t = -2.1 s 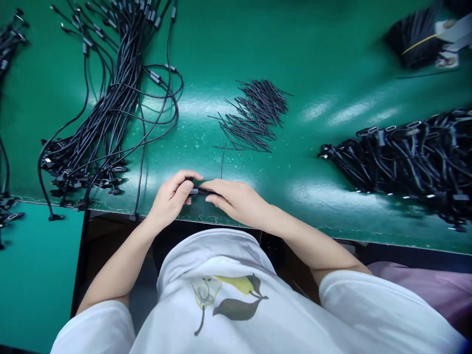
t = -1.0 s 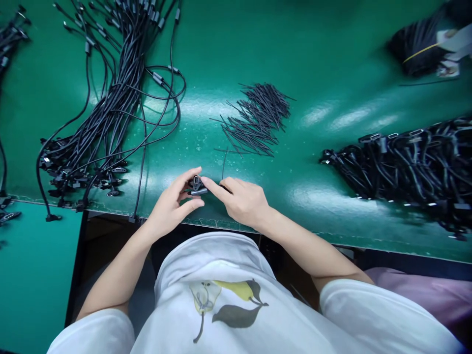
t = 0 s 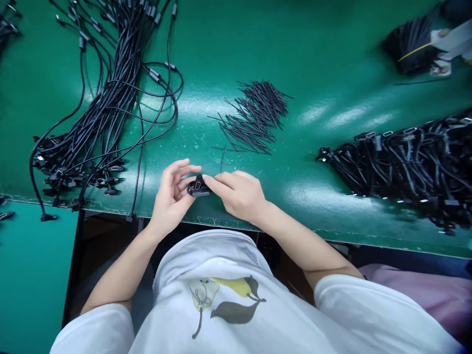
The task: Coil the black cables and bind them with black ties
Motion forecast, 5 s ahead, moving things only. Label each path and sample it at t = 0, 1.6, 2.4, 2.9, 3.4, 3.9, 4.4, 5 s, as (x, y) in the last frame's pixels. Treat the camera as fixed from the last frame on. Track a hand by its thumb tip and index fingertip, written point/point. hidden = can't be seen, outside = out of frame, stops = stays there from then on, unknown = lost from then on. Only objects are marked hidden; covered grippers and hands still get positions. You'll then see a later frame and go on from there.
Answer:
black cable: (201, 186) (332, 176) stops
black cable: hidden hidden (103, 159) hidden outside (118, 189) (90, 169) (93, 168)
left hand: (200, 192)/(194, 170) (146, 196)/(152, 187) (29, 213)/(39, 208) outside/(25, 287) outside (36, 234)/(53, 246) (61, 199)/(75, 185) (72, 199)/(94, 187)
right hand: (216, 185)/(198, 178) (187, 154)/(175, 144) (138, 161)/(134, 150) outside/(25, 69) (131, 135)/(148, 131) (191, 178)/(188, 167) (213, 192)/(201, 185) (200, 213)/(192, 211)

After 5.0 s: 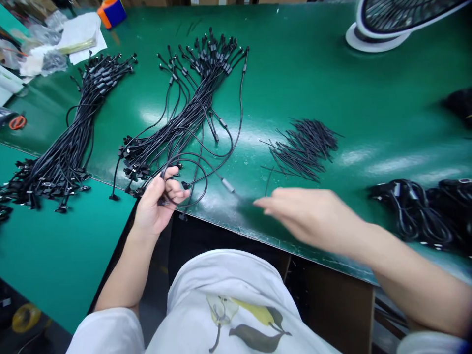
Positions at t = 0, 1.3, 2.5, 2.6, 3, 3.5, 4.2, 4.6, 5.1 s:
black cable: (190, 159) (234, 184) (241, 207) (242, 212) (241, 202) (219, 185) (247, 206) (250, 206) (254, 219)
left hand: (171, 178)/(181, 175) (221, 201)/(221, 221) (242, 224)/(249, 229) (240, 217)/(247, 234) (244, 204)/(243, 216) (218, 181)/(226, 189) (249, 213)/(249, 227) (246, 208)/(249, 217) (254, 221)/(266, 237)
right hand: (267, 214)/(255, 212) (245, 180)/(244, 193) (246, 174)/(232, 183) (245, 169)/(232, 183) (246, 178)/(238, 179) (224, 208)/(218, 193) (257, 203)/(232, 200) (247, 186)/(237, 206) (261, 203)/(245, 221)

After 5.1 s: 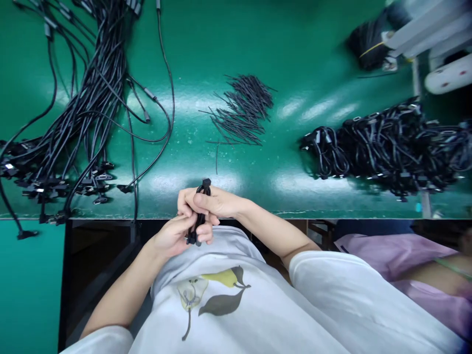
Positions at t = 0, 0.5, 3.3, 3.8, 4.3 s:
black cable: (199, 211) (219, 191) (175, 187) (187, 173) (192, 185)
left hand: (200, 213)/(216, 223) (218, 214)/(219, 225) (179, 175)/(181, 175) unknown
right hand: (196, 198)/(192, 215) (214, 205)/(203, 213) (164, 198)/(161, 199) (194, 177)/(200, 180) (195, 183)/(197, 184)

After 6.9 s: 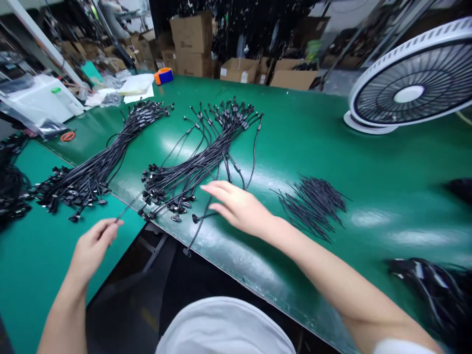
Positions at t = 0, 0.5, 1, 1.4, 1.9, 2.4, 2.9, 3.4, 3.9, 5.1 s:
black cable: (133, 203) (179, 131) (182, 173) (231, 226) (201, 191) (225, 222) (236, 237) (245, 261) (261, 268) (269, 238)
left hand: (120, 224)/(121, 224) (79, 256)/(85, 261) (174, 219)/(181, 234) (209, 241)/(216, 252) (177, 203)/(183, 202) (218, 228)/(225, 238) (233, 242)/(235, 244) (248, 258)/(250, 278) (266, 265)/(259, 276) (281, 246)/(273, 250)
right hand: (209, 208)/(199, 193) (189, 68)/(193, 90) unknown

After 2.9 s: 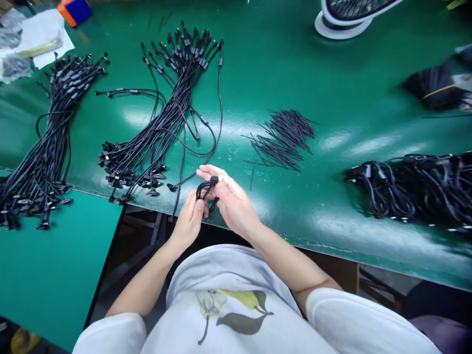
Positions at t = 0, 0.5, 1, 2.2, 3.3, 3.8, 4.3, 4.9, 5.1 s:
black cable: (206, 194) (219, 213) (235, 214) (240, 184) (242, 201) (226, 222) (235, 211) (224, 182) (227, 204)
black twist tie: hidden hidden hidden (317, 139) hidden hidden hidden (224, 184) (228, 195)
left hand: (206, 200)/(210, 201) (223, 209)/(227, 225) (240, 210)/(236, 221) (250, 189)/(246, 194) (244, 201)/(240, 207) (246, 211)/(236, 214) (245, 211)/(234, 215) (225, 186)/(230, 175) (224, 197)/(235, 205)
right hand: (214, 182)/(209, 191) (213, 169)/(211, 184) (232, 174)/(231, 190) (322, 139)/(320, 143) (235, 201)/(240, 203) (239, 216)/(230, 214) (243, 215)/(240, 212) (226, 186)/(232, 195) (226, 191)/(234, 198)

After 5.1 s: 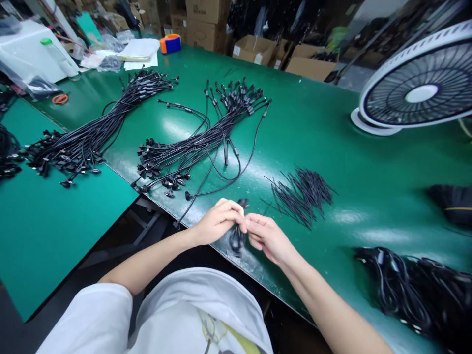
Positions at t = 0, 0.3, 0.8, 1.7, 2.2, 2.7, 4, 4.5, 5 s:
black cable: (239, 229) (234, 230) (240, 217) (252, 214) (258, 216) outside hidden hidden hidden
black cable: (252, 150) (252, 150) (252, 150) (252, 150) (252, 150) (250, 164) (265, 170) (235, 224) (210, 174)
black twist tie: (243, 221) (235, 230) (242, 224) hidden hidden hidden hidden hidden hidden
left hand: (238, 222)/(247, 234) (233, 213)/(247, 227) (244, 226)/(244, 218) (240, 210)/(249, 195) (249, 213)/(245, 206) (196, 209)/(204, 188) (171, 206)/(170, 217) (230, 238)/(240, 233) (164, 175)/(173, 173)
right hand: (244, 217)/(246, 227) (240, 228)/(241, 238) (246, 224)/(243, 230) (257, 226)/(257, 214) (265, 226)/(264, 214) outside unknown

